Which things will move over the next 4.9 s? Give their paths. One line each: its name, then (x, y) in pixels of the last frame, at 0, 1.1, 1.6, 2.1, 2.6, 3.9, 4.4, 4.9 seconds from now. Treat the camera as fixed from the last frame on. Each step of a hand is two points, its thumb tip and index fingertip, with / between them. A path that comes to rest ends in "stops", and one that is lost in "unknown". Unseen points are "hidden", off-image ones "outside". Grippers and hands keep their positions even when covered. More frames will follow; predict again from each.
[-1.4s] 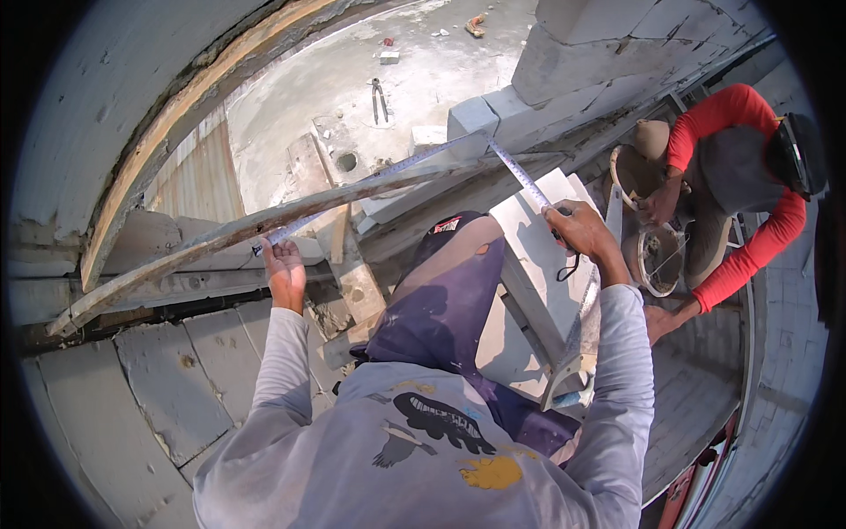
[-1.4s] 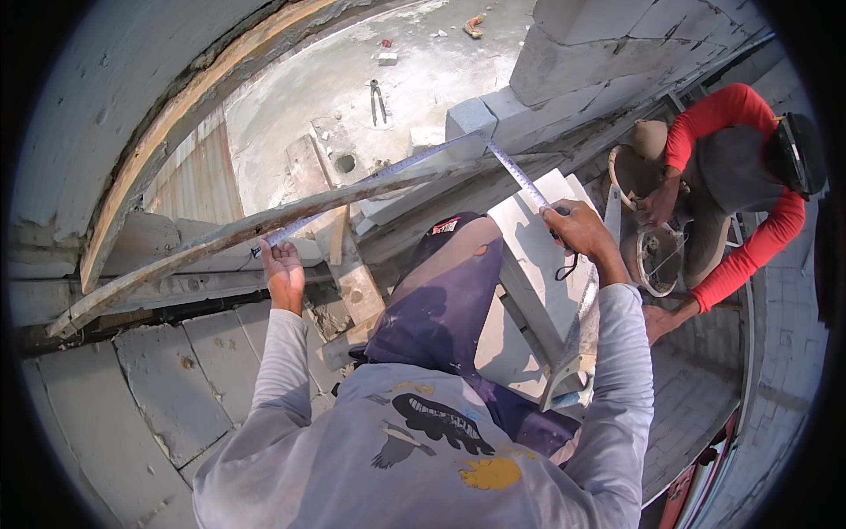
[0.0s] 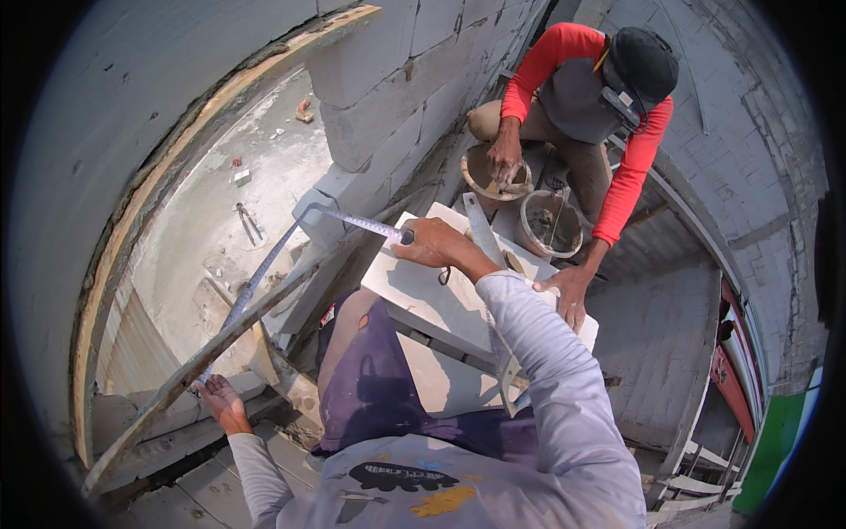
black and orange tape measure: (407, 237) (539, 286) (522, 294) (491, 366) (427, 381) stops
small cut concrete block: (319, 216) (319, 216) (319, 216) (319, 216) (319, 216) (293, 234) (267, 243) (267, 237)
left hand: (195, 381)/(199, 373) (154, 277)/(158, 265) (152, 281)/(173, 248) (246, 380)/(256, 383) (324, 195)/(297, 175) (284, 248)/(243, 229) (264, 256)/(223, 242) (263, 249)/(221, 237)
right hand: (396, 251)/(409, 239) (537, 306)/(528, 269) (515, 314)/(507, 268) (474, 385)/(483, 339) (419, 390)/(431, 367) (424, 393)/(433, 370) stops

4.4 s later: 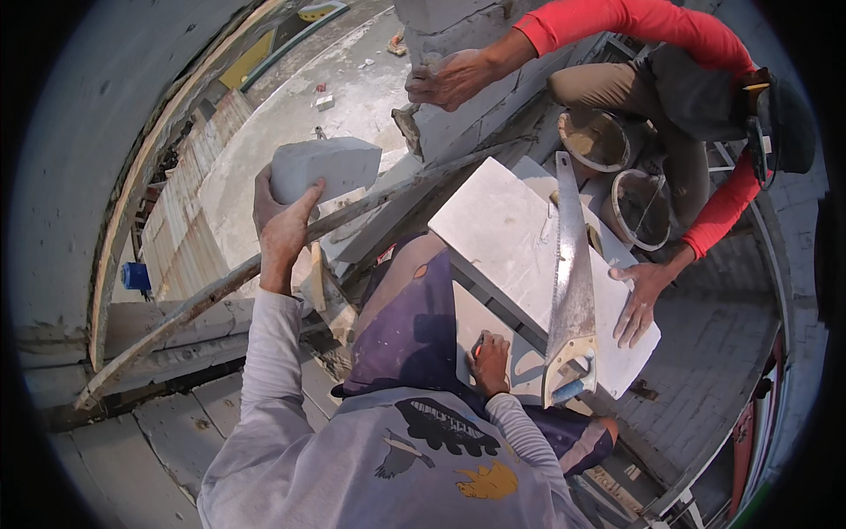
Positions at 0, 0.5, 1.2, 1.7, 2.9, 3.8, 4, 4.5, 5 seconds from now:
small cut concrete block: (325, 169) (327, 164) (449, 135) (507, 137) (484, 136) (463, 144) (440, 146) (318, 113) (330, 137)
left hand: (320, 182)/(280, 165) (321, 176)/(280, 160) (398, 163)/(421, 156) (464, 155)/(487, 152) (454, 159)/(476, 149) (443, 175)/(481, 170) (418, 174)/(457, 167) (255, 126)/(275, 120) (303, 124)/(293, 115)

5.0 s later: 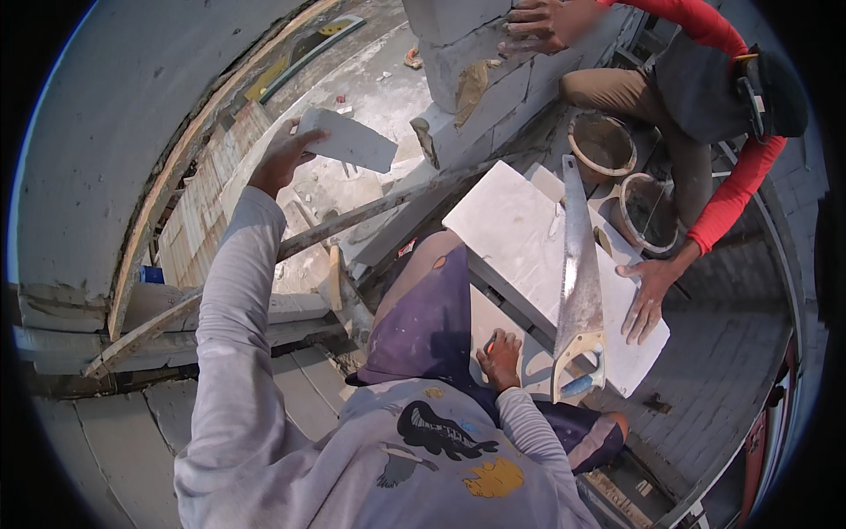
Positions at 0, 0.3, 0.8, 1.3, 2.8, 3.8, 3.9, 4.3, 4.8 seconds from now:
small cut concrete block: (349, 142) (377, 152) (404, 158) (414, 154) (411, 143) stops
left hand: (324, 129)/(314, 121) (370, 143)/(349, 128) (403, 155)/(379, 136) (415, 156)/(391, 131) (429, 156)/(406, 140) stops

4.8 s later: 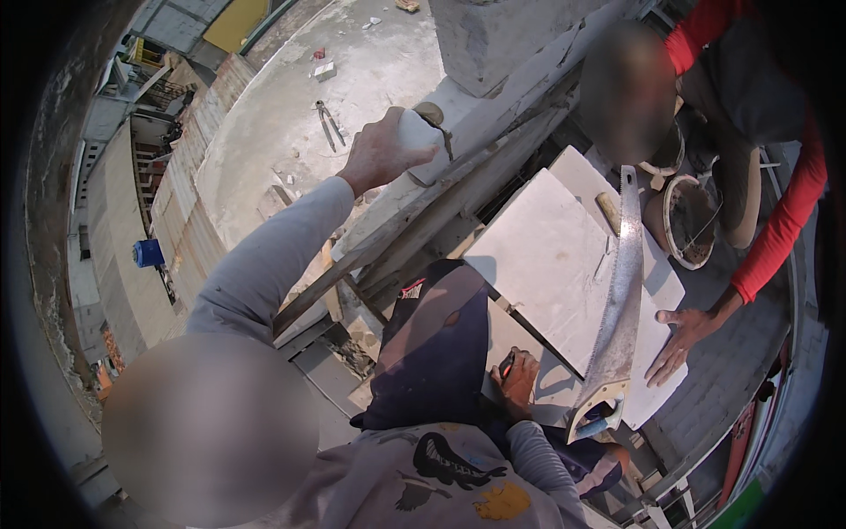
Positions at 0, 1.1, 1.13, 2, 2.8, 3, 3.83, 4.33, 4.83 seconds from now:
black and orange tape measure: (506, 366) (508, 361) (508, 360) (512, 352) (370, 193) (368, 189) stops
left hand: (434, 154)/(405, 122) (442, 148)/(416, 112) (442, 148)/(416, 112) (512, 208)/(504, 183) (391, 183)/(388, 189) (384, 162)/(384, 179) (378, 167)/(383, 173) (379, 160)/(385, 164) (380, 160)/(384, 165)
right hand: (493, 371)/(515, 349) (495, 369)/(516, 346) (495, 368)/(516, 346) (536, 339)/(517, 326) (431, 137)/(421, 148) (438, 81)/(439, 101) (458, 83)/(459, 88) stops

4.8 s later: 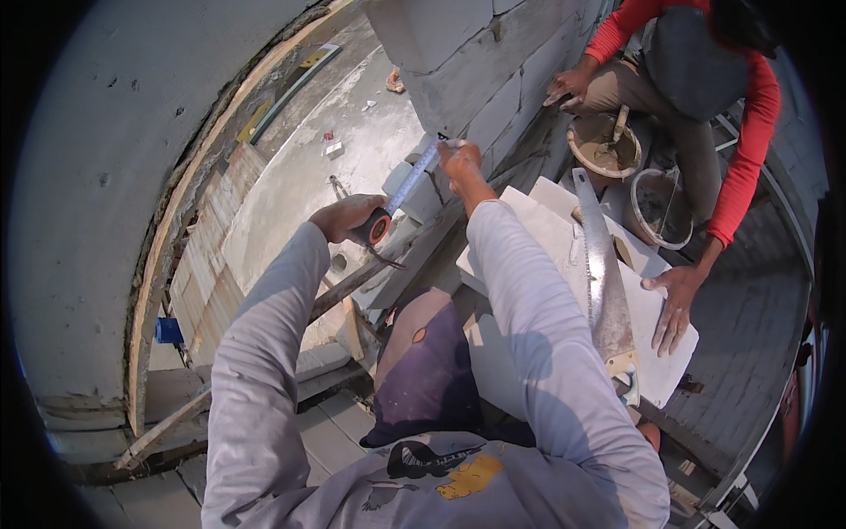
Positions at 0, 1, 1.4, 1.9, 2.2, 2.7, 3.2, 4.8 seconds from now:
black and orange tape measure: (374, 226) (480, 367) (507, 373) (460, 271) (462, 282) (461, 285) (458, 286) (458, 319)
hand saw: (605, 291) (605, 291) (605, 291) (605, 291) (605, 291) (605, 291) (605, 291) (622, 312)
left hand: (384, 203)/(388, 210) (475, 354)/(481, 325) (511, 377)/(525, 354) (468, 248)/(469, 237) (477, 256)/(477, 250) (475, 261)/(472, 262) (470, 264)/(472, 263) (461, 294)/(459, 277)
right hand: (434, 143)/(437, 148) (574, 324)/(571, 336) (554, 383)/(561, 374) (618, 378)/(635, 361) (632, 375)/(667, 368) (657, 369)/(677, 372) (624, 374)/(661, 370) (636, 372)/(651, 363)

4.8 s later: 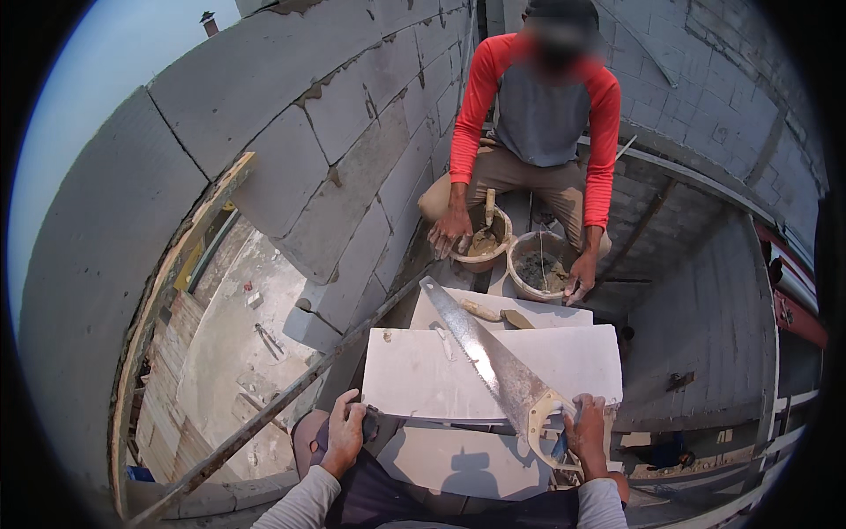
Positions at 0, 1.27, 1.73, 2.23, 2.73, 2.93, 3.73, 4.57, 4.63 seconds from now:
black and orange tape measure: (368, 426) (390, 446) (400, 452) (476, 476) (455, 454) (446, 444) (408, 399) (356, 358) (359, 357)
large white concrete block: (469, 463) (468, 467) (475, 471) (577, 469) (556, 425) (543, 438) (501, 377) stops
hand saw: (506, 377) hidden hidden (416, 240) stops
left hand: (362, 405)/(361, 392) (408, 451)/(396, 456) (418, 459)/(400, 458) (485, 485)/(474, 462) (561, 341)/(554, 324) (605, 354)/(601, 339) (426, 417)/(414, 373) (376, 359)/(376, 364) (379, 358)/(382, 364)
right hand: (566, 417)/(579, 402) (556, 456)/(558, 461) (551, 448)/(555, 457) (693, 433)/(686, 440) (611, 503)/(596, 498) (526, 519)/(510, 506) (448, 423)/(452, 412) (468, 342)/(480, 333) (472, 343)/(480, 333)

